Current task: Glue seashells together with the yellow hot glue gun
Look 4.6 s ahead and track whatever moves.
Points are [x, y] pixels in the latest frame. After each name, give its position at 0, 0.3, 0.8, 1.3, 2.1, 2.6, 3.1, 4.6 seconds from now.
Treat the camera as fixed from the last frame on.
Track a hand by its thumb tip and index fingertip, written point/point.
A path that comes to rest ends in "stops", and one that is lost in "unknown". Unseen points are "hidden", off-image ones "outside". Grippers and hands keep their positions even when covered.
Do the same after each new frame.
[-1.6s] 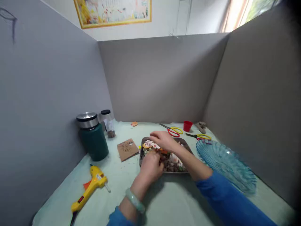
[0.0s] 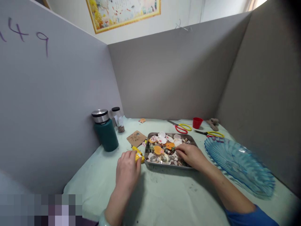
orange scallop shell: [159, 150] [160, 150] [157, 144] [158, 144] [160, 145] [163, 148] stops
left hand: [139, 158]/[138, 153] [159, 151]/[159, 149] [157, 144]/[157, 145] unknown
right hand: [178, 151]/[175, 153] [178, 150]/[176, 154] [174, 146]/[172, 148] [170, 143]/[169, 144] [166, 142]/[166, 142] [166, 142]/[166, 143] [166, 142]/[168, 147] [164, 145]/[167, 146]

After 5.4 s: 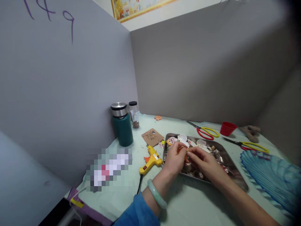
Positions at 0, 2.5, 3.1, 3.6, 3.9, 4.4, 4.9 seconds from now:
orange scallop shell: [185, 149] [186, 149] [185, 150] [186, 150] [191, 147] [192, 151] [192, 149]
left hand: [188, 149]/[186, 148] [185, 150]/[187, 149] [184, 149]/[188, 151] [189, 148]/[191, 149] [195, 145]/[195, 147] [188, 146]/[191, 149] [187, 146]/[191, 149]
right hand: [186, 152]/[186, 156] [188, 154]/[189, 154] [186, 153]/[184, 153] [190, 151]/[186, 152] [194, 149]/[192, 149] [192, 150]/[191, 152] unknown

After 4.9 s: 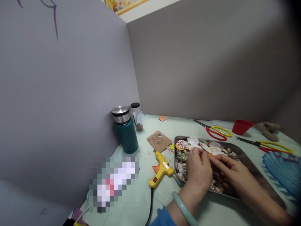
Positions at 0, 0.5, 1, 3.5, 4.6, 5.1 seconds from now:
orange scallop shell: [210, 156] [210, 163] [209, 160] [205, 154] hidden [208, 161]

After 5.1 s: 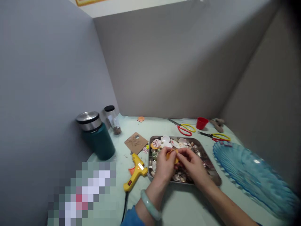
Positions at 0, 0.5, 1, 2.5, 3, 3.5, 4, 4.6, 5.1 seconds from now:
left hand: [176, 151]/[174, 153] [174, 150]/[174, 152] [176, 151]/[174, 153] [173, 148]/[173, 150] [174, 149]/[174, 150] [174, 147]/[173, 150] [176, 150]/[174, 148] [183, 155]/[179, 150] [179, 151]/[176, 149]
right hand: [176, 153]/[177, 154] [173, 155]/[174, 155] [175, 153]/[176, 157] [179, 151]/[181, 158] [178, 152]/[178, 154] [176, 153]/[176, 153] [175, 161]/[171, 155] [183, 149]/[180, 153] [180, 151]/[178, 151]

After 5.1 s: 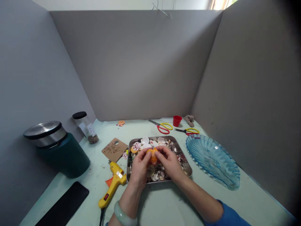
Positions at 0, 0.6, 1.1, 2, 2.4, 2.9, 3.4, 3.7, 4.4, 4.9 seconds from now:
left hand: [154, 151]/[152, 149] [153, 151]/[149, 150] [154, 152]/[150, 150] [158, 156]/[153, 151] [154, 152]/[150, 145] [156, 154]/[153, 143] [152, 151]/[156, 151] [151, 150]/[156, 150] [156, 152]/[155, 154] [152, 150]/[153, 151]

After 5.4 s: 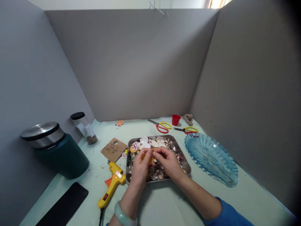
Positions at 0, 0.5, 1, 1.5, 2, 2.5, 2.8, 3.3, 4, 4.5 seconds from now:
yellow hot glue gun: [114, 182] [114, 182] [114, 182] [114, 182] [114, 182] [114, 182] [114, 182] [112, 184] [143, 188] [168, 146]
orange scallop shell: [150, 159] [151, 157] [152, 160] [151, 160] [152, 160] [149, 161] [133, 179] [98, 216] outside [145, 159]
small grey seashell: [153, 152] [153, 150] [153, 152] [153, 152] [154, 152] [152, 151] [137, 167] [103, 202] [91, 223] [148, 152]
left hand: [153, 150]/[153, 152] [154, 151]/[153, 150] [150, 150]/[150, 154] [153, 151]/[151, 153] [150, 147]/[153, 151] [151, 150]/[150, 153] [109, 173]/[111, 171] [103, 200]/[107, 195] outside/[91, 213] [151, 154]/[150, 155]
right hand: [153, 152]/[153, 155] [154, 150]/[155, 153] [154, 152]/[155, 156] [154, 151]/[155, 155] [154, 150]/[156, 154] [156, 148]/[155, 152] [140, 182]/[142, 189] [104, 202]/[102, 201] [134, 221]/[131, 205] [172, 155]/[171, 155]

